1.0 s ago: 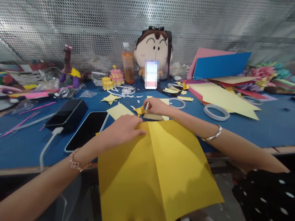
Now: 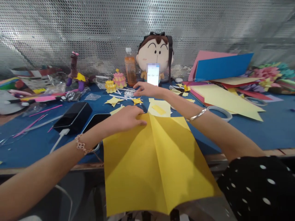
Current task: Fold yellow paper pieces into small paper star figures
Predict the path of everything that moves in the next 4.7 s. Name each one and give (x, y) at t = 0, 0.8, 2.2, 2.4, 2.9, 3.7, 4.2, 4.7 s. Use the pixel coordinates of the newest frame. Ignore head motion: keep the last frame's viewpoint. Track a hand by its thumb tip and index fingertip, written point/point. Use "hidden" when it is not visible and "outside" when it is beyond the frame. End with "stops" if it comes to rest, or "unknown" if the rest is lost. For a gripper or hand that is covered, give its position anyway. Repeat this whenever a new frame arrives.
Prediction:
yellow paper sheet: (150, 161) (151, 155) (143, 159) (144, 160) (144, 161) (138, 137) (138, 139) (137, 140)
left hand: (145, 123)/(142, 118) (152, 140)/(154, 130) (153, 140)/(153, 126) (152, 142)/(155, 130) (151, 150)/(155, 138) (156, 157)/(158, 136) (156, 156)/(160, 136) (159, 146)/(159, 131)
right hand: (134, 95)/(133, 93) (173, 111)/(171, 109) (178, 113)/(176, 112) (179, 113)/(177, 112) (188, 124)/(183, 111) (188, 126)/(187, 122) (190, 131)/(190, 122) (191, 131)/(190, 123)

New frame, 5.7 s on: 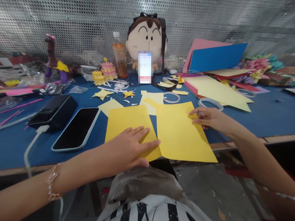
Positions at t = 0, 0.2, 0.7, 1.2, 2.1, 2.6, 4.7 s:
yellow paper sheet: (131, 132) (131, 130) (130, 127) (130, 127) (137, 124) (179, 70) hidden
yellow paper half sheet: (183, 133) (183, 130) (183, 130) (185, 130) (184, 122) (193, 130) (168, 94)
left hand: (148, 162)/(158, 143) (152, 159)/(159, 144) (148, 152)/(157, 140) (146, 151)/(158, 146) (137, 146)/(146, 141) (180, 168)/(190, 157) (124, 76)/(124, 81)
right hand: (190, 122)/(190, 117) (189, 123)/(188, 115) (190, 128)/(188, 118) (195, 127)/(193, 118) (178, 133)/(171, 120) (189, 75)/(186, 75) unknown

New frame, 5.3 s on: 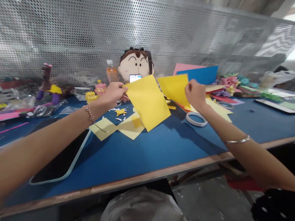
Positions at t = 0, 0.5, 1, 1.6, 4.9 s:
yellow paper sheet: (175, 90) (191, 77) (153, 170) (142, 144) (143, 148)
yellow paper half sheet: (148, 101) (163, 114) stops
left hand: (133, 86)/(131, 86) (146, 115)/(141, 98) (126, 181)/(139, 172) (126, 154)/(118, 129) unknown
right hand: (181, 87)/(184, 82) (222, 92)/(223, 95) (177, 162)/(171, 162) (162, 142)/(160, 136) (162, 140)/(158, 135)

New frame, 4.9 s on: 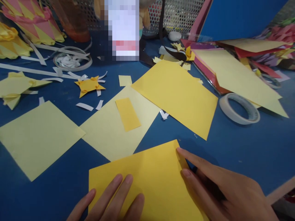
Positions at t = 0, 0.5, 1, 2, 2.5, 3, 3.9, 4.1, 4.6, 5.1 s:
yellow paper sheet: (145, 184) (148, 186) (145, 184) (150, 212) (152, 215) outside (147, 197) (147, 194) (148, 196) (148, 211)
right hand: (188, 170)/(174, 150) (187, 167)/(174, 149) (162, 220)/(147, 197) outside outside outside (216, 211)/outside (215, 209)/outside (215, 211)/outside (211, 210)/(194, 217)

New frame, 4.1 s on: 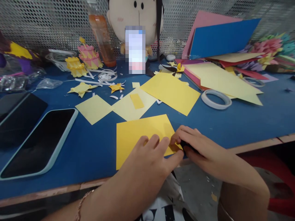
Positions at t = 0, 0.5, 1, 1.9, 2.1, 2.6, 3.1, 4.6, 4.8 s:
yellow paper sheet: (147, 136) (147, 136) (146, 139) (144, 140) (144, 140) (139, 180) hidden (138, 215) (136, 212)
left hand: (167, 157)/(178, 152) (149, 161)/(165, 157) (92, 169)/(129, 168) (88, 168)/(116, 171) (90, 166)/(116, 169) (123, 158)/(126, 120) unknown
right hand: (186, 145)/(176, 150) (185, 144)/(175, 149) (183, 144)/(173, 148) (179, 143)/(175, 143) (176, 138)/(180, 131) (177, 190)/(179, 183) unknown

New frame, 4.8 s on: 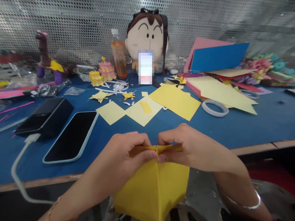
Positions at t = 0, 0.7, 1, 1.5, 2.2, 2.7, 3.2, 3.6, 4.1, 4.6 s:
yellow paper sheet: (154, 183) (157, 177) (155, 173) (149, 146) (142, 147) (134, 141) (132, 136) stops
yellow paper quarter sheet: hidden hidden hidden (165, 146) (167, 149) (169, 142) (167, 135) (171, 137) (172, 135) (174, 135)
left hand: (155, 149)/(147, 160) (149, 147)/(132, 153) (147, 143)/(129, 150) (140, 133)/(142, 123) (145, 149)/(149, 134) (148, 167)/(152, 142) (148, 164)/(151, 141) (146, 164)/(153, 145) (140, 162)/(153, 155) (138, 162)/(152, 157)
right hand: (155, 157)/(172, 157) (158, 146)/(177, 143) (158, 147)/(178, 138) (169, 128)/(165, 119) (173, 129)/(169, 121) (175, 124)/(173, 117) (177, 131)/(171, 131) (180, 133)/(174, 133) (181, 142)/(176, 137) (183, 142)/(180, 140)

